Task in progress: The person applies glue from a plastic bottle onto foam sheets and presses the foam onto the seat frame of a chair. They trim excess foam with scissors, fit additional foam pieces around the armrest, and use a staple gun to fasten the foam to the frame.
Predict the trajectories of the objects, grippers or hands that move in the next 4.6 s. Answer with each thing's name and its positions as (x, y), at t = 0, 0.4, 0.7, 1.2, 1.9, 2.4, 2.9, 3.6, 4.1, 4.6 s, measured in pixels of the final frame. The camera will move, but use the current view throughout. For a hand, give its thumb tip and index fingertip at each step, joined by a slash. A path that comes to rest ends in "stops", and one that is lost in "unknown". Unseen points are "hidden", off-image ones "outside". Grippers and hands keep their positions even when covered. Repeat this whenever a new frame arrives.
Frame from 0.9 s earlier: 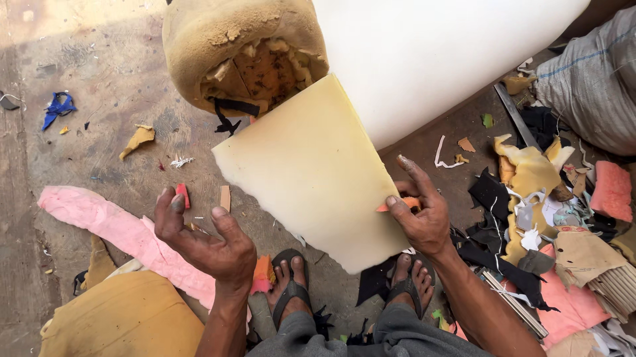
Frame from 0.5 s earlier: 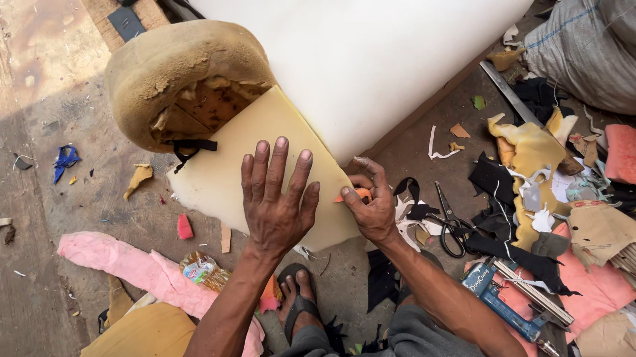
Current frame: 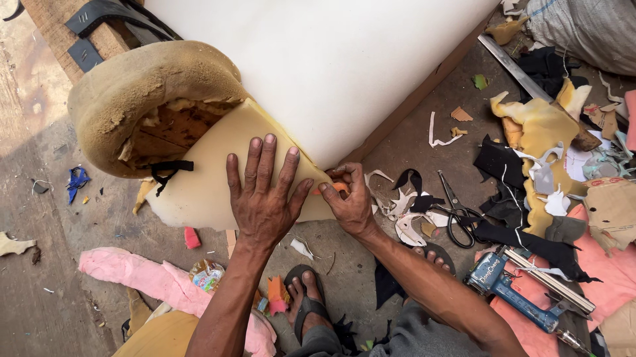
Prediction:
pale yellow foam sheet: (238, 174) (239, 175) (243, 179) (249, 185) (261, 199) (261, 202) (261, 198) (254, 194) (259, 192) (235, 180)
small orange glue spreader: (336, 188) (333, 179) (336, 175) (325, 181) (325, 181) (325, 181) (325, 181) (338, 184) (387, 188) (387, 188)
left hand: (309, 179)/(295, 148) (313, 178)/(294, 148) (316, 174)/(293, 145) (323, 171)/(289, 130) (327, 182)/(283, 129) (330, 181)/(268, 114) (310, 158)/(279, 120) (321, 178)/(321, 148) (326, 201)/(343, 179) (306, 216)/(313, 186)
right hand: (314, 177)/(327, 161) (305, 164)/(319, 159) (310, 169)/(325, 164) (310, 112)/(309, 83) (278, 105)/(276, 66) (281, 108)/(276, 66) (305, 117)/(300, 91) (327, 192)/(347, 166) (408, 207)/(426, 185) (497, 300)/(523, 269)

